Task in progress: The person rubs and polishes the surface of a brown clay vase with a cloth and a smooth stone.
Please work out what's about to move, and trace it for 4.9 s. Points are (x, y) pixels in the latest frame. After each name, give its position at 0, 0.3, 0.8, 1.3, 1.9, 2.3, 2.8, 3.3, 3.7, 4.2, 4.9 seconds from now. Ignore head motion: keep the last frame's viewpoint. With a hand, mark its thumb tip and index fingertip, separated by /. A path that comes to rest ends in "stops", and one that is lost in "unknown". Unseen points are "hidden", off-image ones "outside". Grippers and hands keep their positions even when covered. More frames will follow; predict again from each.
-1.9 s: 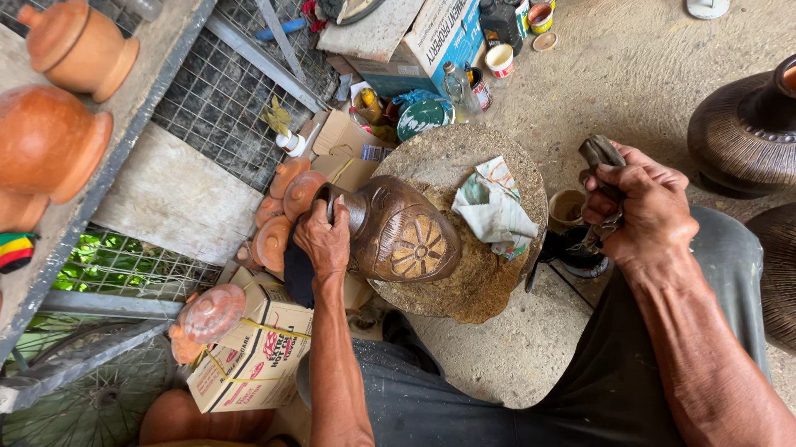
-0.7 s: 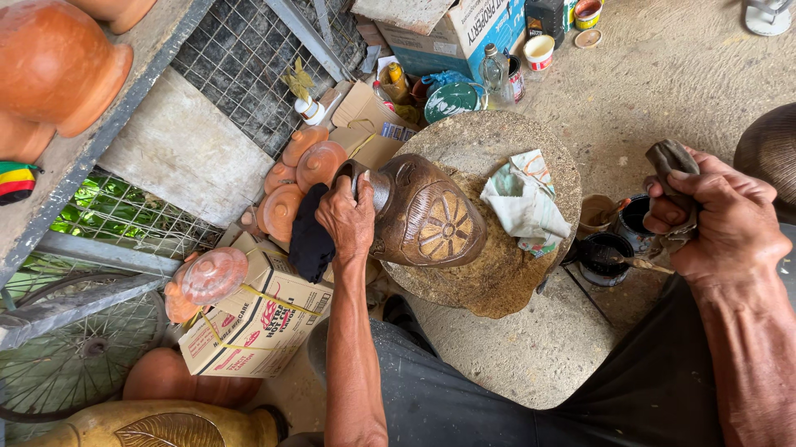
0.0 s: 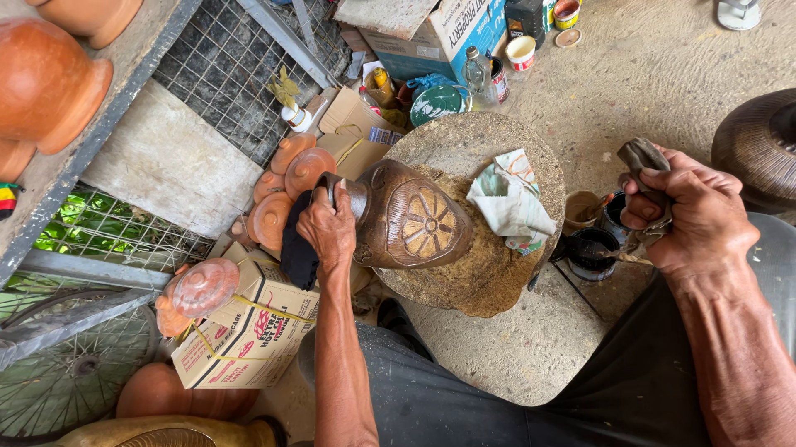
brown carved clay vase with flower motif: (404, 216) (401, 219) (395, 220) (381, 222) (379, 222) (376, 221) (383, 218) (402, 214) (419, 211) (407, 219) (385, 218)
small dark brown polishing cloth: (644, 164) (646, 166) (553, 203) (464, 246) (475, 254) (449, 242) (486, 230) (469, 221) (526, 214) (473, 223) (433, 218)
left hand: (342, 184)/(335, 196) (337, 189)/(332, 204) (329, 194)/(326, 213) (317, 200)/(313, 222) (318, 200)/(317, 222) (319, 200)/(317, 224) (346, 208)/(341, 221) (404, 197)/(394, 204) (425, 197)/(415, 200) (407, 208)/(391, 215) (406, 199)/(393, 214)
right hand: (649, 175)/(635, 150) (649, 178)/(635, 150) (556, 216)/(551, 219) (469, 254)/(459, 241) (479, 259)/(473, 247) (447, 250)/(444, 234) (484, 242)/(484, 223) (467, 238)/(470, 207) (529, 220)/(525, 204) (473, 240)/(475, 214) (457, 252)/(430, 216)

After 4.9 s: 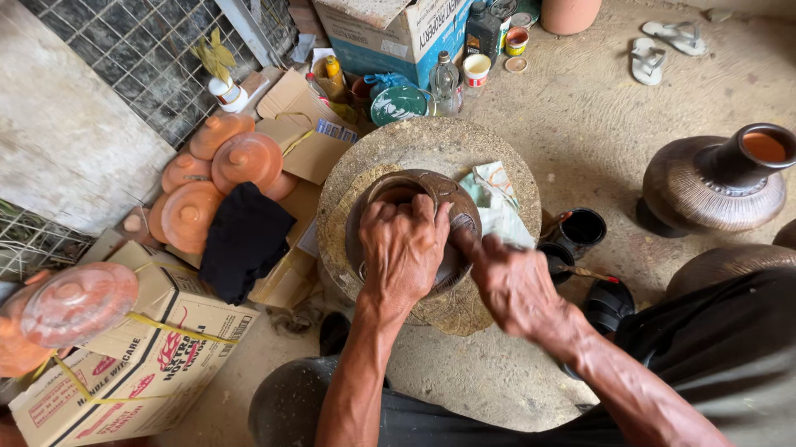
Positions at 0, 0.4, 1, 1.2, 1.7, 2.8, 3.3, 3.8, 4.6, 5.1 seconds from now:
small dark brown polishing cloth: (463, 232) (462, 240) (458, 244) (462, 233) (456, 239) (457, 231) (456, 234) (457, 251) (458, 227) (470, 232)
right hand: (488, 272)/(461, 230) (484, 264)/(464, 230) (475, 271)/(458, 225) (490, 254)/(462, 226) (484, 265)/(461, 230) (480, 255)/(467, 223) (490, 258)/(462, 225) (485, 284)/(456, 242) (480, 250)/(463, 231) (489, 257)/(469, 227)

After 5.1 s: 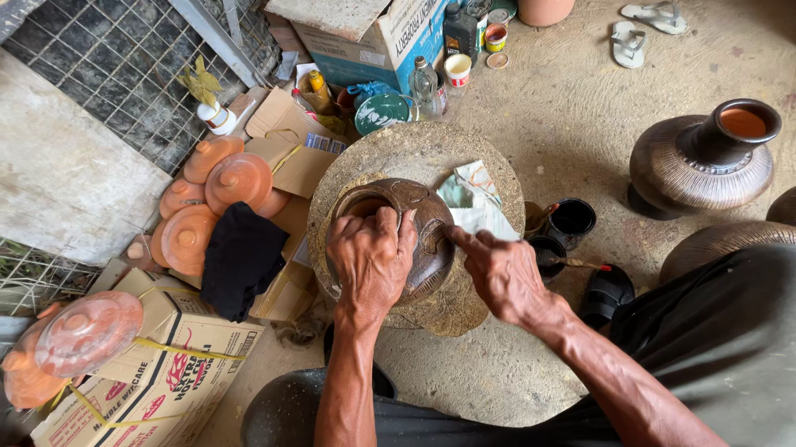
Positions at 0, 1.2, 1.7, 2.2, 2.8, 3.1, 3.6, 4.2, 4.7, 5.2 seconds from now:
brown carved clay vase with flower motif: (397, 236) (385, 235) (363, 236) (355, 234) (358, 236) (355, 241) stops
small dark brown polishing cloth: (448, 232) (454, 237) (391, 233) (371, 226) (368, 232) (380, 246) (374, 230) (376, 228) (374, 245) (432, 239)
left hand: (410, 214)/(394, 227) (320, 191)/(314, 214) (288, 201)/(284, 228) (284, 198)/(280, 227) (283, 199)/(277, 227) (285, 202)/(281, 230) (285, 205)/(280, 234) (284, 208)/(279, 237) stops
right hand: (468, 255)/(446, 228) (463, 249)/(452, 233) (409, 267)/(395, 224) (388, 260)/(377, 222) (400, 269)/(374, 233) (407, 274)/(384, 239) (393, 264)/(379, 226) (392, 257)/(378, 227) (394, 280)/(374, 239) (435, 251)/(427, 235)

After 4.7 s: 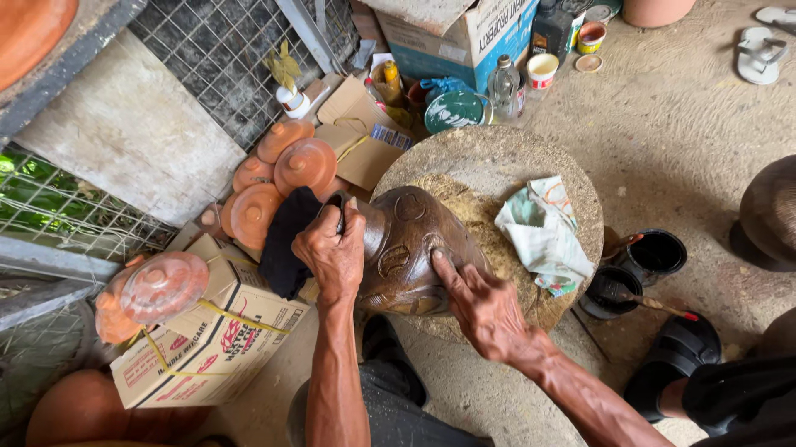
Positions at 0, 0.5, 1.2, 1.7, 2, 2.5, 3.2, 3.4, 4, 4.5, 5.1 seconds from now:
small dark brown polishing cloth: (437, 255) (497, 253) (454, 255) (461, 261) (462, 258) (468, 260) (444, 255) (438, 252) (460, 259) (550, 278) (524, 277)
left hand: (349, 200)/(341, 232) (346, 201)/(341, 226) (346, 200)/(342, 229) (347, 201)/(341, 227) (348, 201)/(342, 228) (354, 204)/(344, 234) (362, 207)/(350, 234) (359, 205)/(348, 231) (353, 206)/(344, 232) (345, 209)/(336, 241) (334, 208)/(333, 235)
right hand: (452, 293)/(438, 251) (499, 266)/(492, 248) (459, 256)/(458, 247) (471, 275)/(467, 262) (471, 261)/(463, 258) (475, 260)/(470, 264) (452, 259)/(444, 266) (448, 263)/(438, 274) (469, 268)/(457, 267) (552, 263)/(544, 268) (526, 265)/(520, 269)

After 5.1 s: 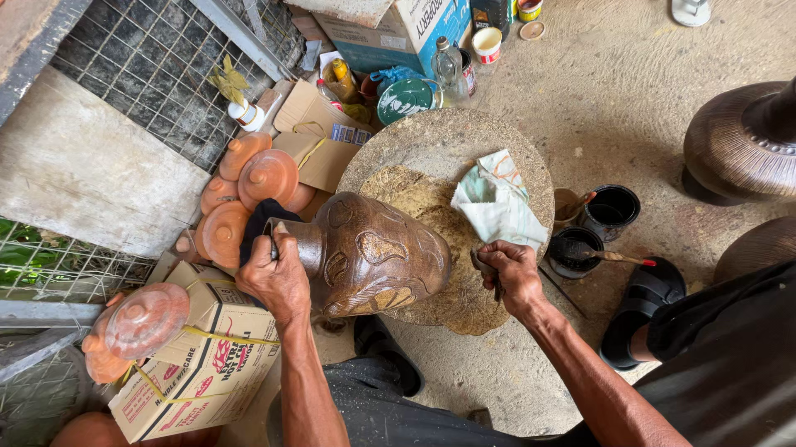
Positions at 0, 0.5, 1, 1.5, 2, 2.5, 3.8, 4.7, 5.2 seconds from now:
brown carved clay vase with flower motif: (368, 255) (361, 250) (362, 245) (363, 245) (363, 245) (361, 245) (363, 246) (391, 251) (437, 241)
small dark brown polishing cloth: (483, 263) (426, 243) (428, 246) (426, 239) (432, 240) (430, 245) (442, 259) (547, 271) (545, 276)
left hand: (279, 228)/(282, 254) (275, 214)/(279, 250) (274, 217)/(278, 253) (277, 215)/(278, 251) (277, 216)/(279, 250) (272, 213)/(275, 244) (268, 214)/(272, 245) (346, 211)/(330, 233) (427, 213)/(413, 230)
right hand: (483, 251)/(478, 256) (433, 244)/(428, 247) (432, 250)/(428, 257) (435, 241)/(432, 246) (442, 239)/(431, 242) (439, 250)/(433, 248) (447, 258)/(444, 266) (569, 246)/(558, 258) (562, 256)/(541, 256)

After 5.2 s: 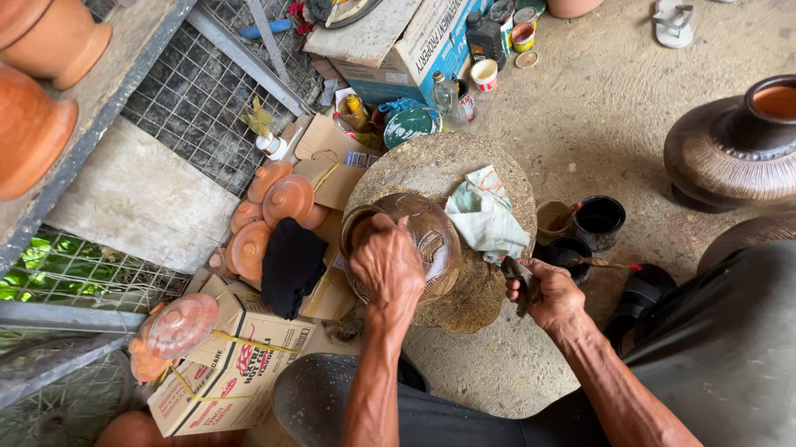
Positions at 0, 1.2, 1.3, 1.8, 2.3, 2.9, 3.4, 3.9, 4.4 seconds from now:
brown carved clay vase with flower motif: (410, 245) (379, 260) (375, 263) (369, 269) (373, 269) (368, 262) (358, 265) stops
small dark brown polishing cloth: (519, 278) (523, 294) (523, 294) (507, 293) (490, 290) (377, 244) (385, 241) (382, 253) (369, 258)
left hand: (401, 221)/(391, 236) (310, 238)/(297, 255) (302, 245)/(293, 264) (296, 260)/(294, 283) (301, 257)/(295, 279) (306, 258)/(303, 281) (307, 255)/(300, 274) (306, 256)/(296, 271) (316, 257)/(296, 271)
right hand: (532, 260)/(515, 260) (523, 278)/(520, 282) (524, 276)/(520, 280) (507, 277)/(502, 279) (490, 272)/(484, 275) (384, 252)/(388, 251) (387, 243)/(383, 252) (392, 259)/(381, 268) (370, 267)/(379, 281)

